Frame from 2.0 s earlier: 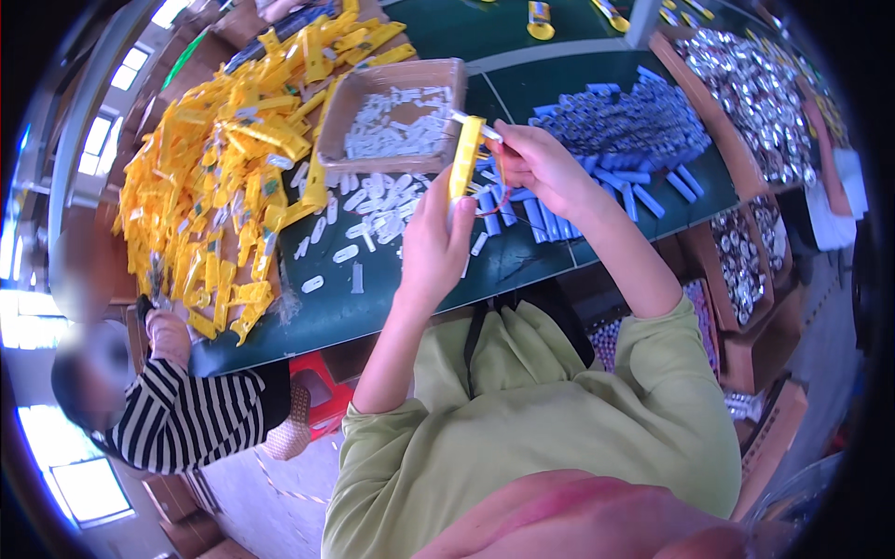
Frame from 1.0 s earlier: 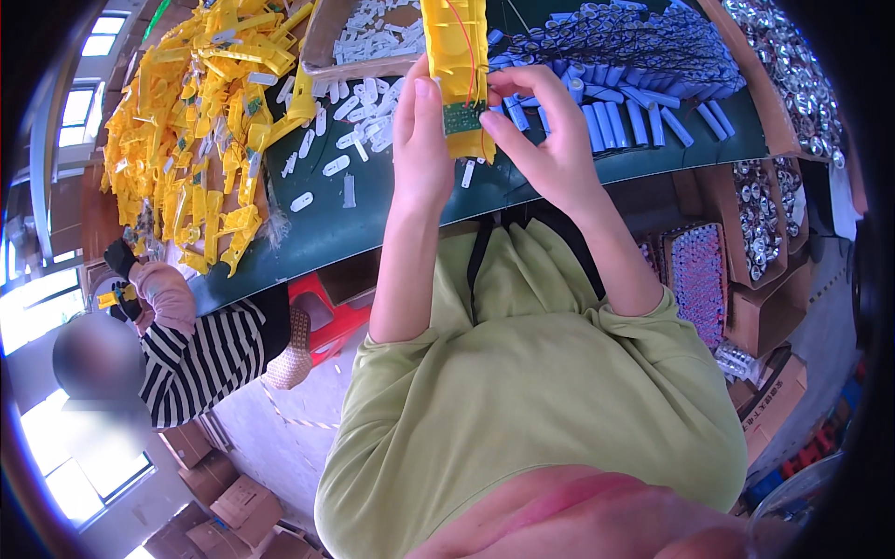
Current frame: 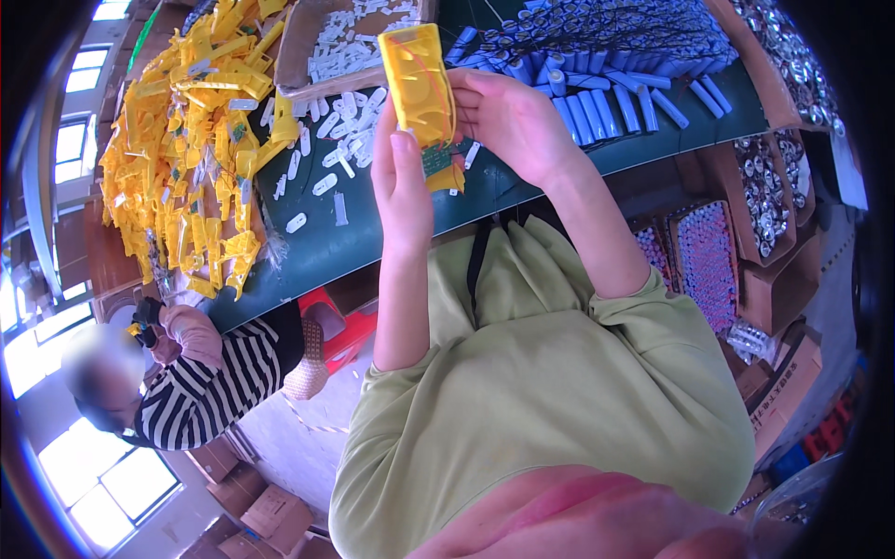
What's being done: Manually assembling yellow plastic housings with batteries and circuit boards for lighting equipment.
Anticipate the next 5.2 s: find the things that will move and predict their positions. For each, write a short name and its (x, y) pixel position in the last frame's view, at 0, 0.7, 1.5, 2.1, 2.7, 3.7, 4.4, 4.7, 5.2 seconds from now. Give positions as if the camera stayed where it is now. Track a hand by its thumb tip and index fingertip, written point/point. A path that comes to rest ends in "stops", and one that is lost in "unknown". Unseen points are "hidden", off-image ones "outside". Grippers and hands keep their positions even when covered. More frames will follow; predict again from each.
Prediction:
yellow plastic housing with circuit board: (422, 101) (420, 86) (423, 91) (408, 83) (414, 100) (426, 62) (394, 68) (387, 81) (327, 129)
blue cylindrical battery: outside outside outside outside outside (415, 58) (377, 64) (372, 79) (299, 118)
left hand: (393, 127)/(403, 89) (397, 112)/(399, 79) (418, 126)/(404, 93) (412, 97)/(384, 67) (417, 113)/(396, 71) (443, 100)/(410, 71) (409, 89)/(388, 75) (391, 98)/(379, 83) (314, 136)/(306, 121)
right hand: (480, 64)/(429, 81) (450, 130)/(453, 112) (437, 101)/(443, 98) (455, 109)/(452, 99) outside (415, 45)/(411, 28) (374, 50)/(373, 43) (362, 68)/(362, 56) (347, 43)/(339, 36)

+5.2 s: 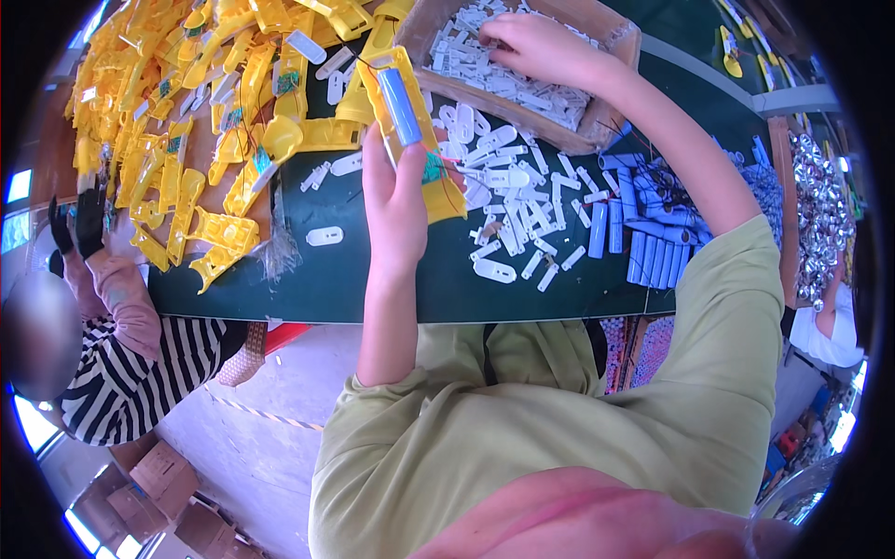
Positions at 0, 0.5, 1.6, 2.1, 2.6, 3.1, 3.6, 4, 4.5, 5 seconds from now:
yellow plastic housing with circuit board: (407, 129) (435, 138) (523, 163) (558, 168) (675, 19) (667, 24) stops
blue cylindrical battery: (400, 106) (428, 117) (566, 210) (587, 201) outside (671, 14) stops
small white plastic clip: hidden hidden (660, 158) (635, 134) hidden hidden hidden hidden hidden hidden
yellow plastic housing with circuit board: hidden hidden hidden hidden (385, 38) (340, 30) (359, 33) (372, 33) (343, 41) (253, 87)
white LED module: hidden hidden hidden hidden hidden hidden (460, 88) (546, 114) (592, 138) (550, 176)
left hand: (418, 147)/(404, 114) (440, 160)/(423, 120) (539, 257)/(516, 178) (561, 249)/(557, 169) (385, 78)/(366, 48) (332, 64)/(334, 59) (236, 91)/outside (320, 93)/(345, 0) (203, 101)/(259, 14) (172, 148)/(217, 65)
right hand: (494, 43)/(486, 26) (487, 35)/(489, 28) (675, 186)/(690, 160) (646, 143)/(649, 126) outside outside (475, 151)/(431, 98) (581, 105)/(577, 81) (612, 167)/(599, 120) (574, 189)/(575, 180)

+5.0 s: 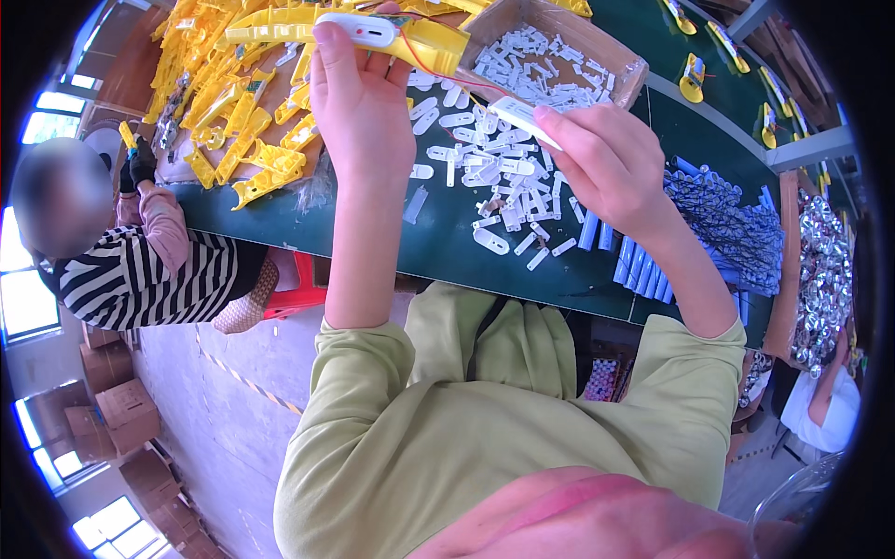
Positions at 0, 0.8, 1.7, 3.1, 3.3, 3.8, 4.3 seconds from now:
yellow plastic housing with circuit board: (357, 32) (426, 73) (527, 97) (617, 172) (618, 153) (607, 129) (599, 114)
white LED module: (527, 122) (670, 26) (580, 82) hidden hidden hidden hidden
left hand: (303, 41)/(337, 15) (365, 56)/(427, 37) (510, 132)/(519, 117) (584, 152)/(616, 176) (589, 130)/(619, 133) (580, 123)/(600, 106) (585, 127)/(587, 96)
right hand: (549, 141)/(540, 118) (701, 45)/(671, 2) (579, 61)/(561, 60) (650, 199)/(654, 129) (685, 191)/(674, 128) (606, 174)/(623, 157) (642, 180)/(635, 159)

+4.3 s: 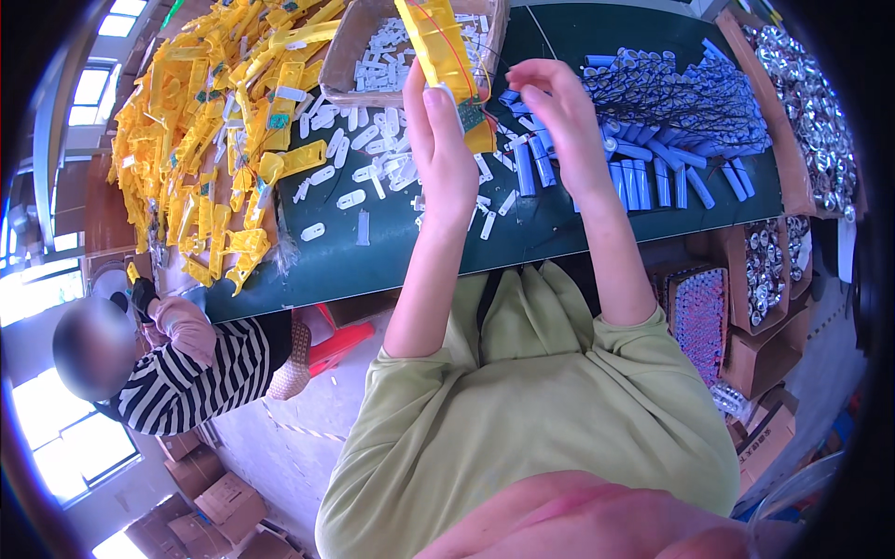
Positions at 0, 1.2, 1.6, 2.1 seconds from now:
yellow plastic housing with circuit board: (447, 67) (461, 68) (458, 77) (496, 82)
blue cylindrical battery: (601, 60) (601, 60) (592, 57) (517, 65)
left hand: (431, 89)/(433, 57) (478, 97)/(457, 59) (472, 105)/(450, 67) (510, 120)/(487, 69)
right hand: (526, 101)/(514, 84) (594, 49)/(590, 41) (602, 66)/(605, 53) (519, 56)/(498, 25)

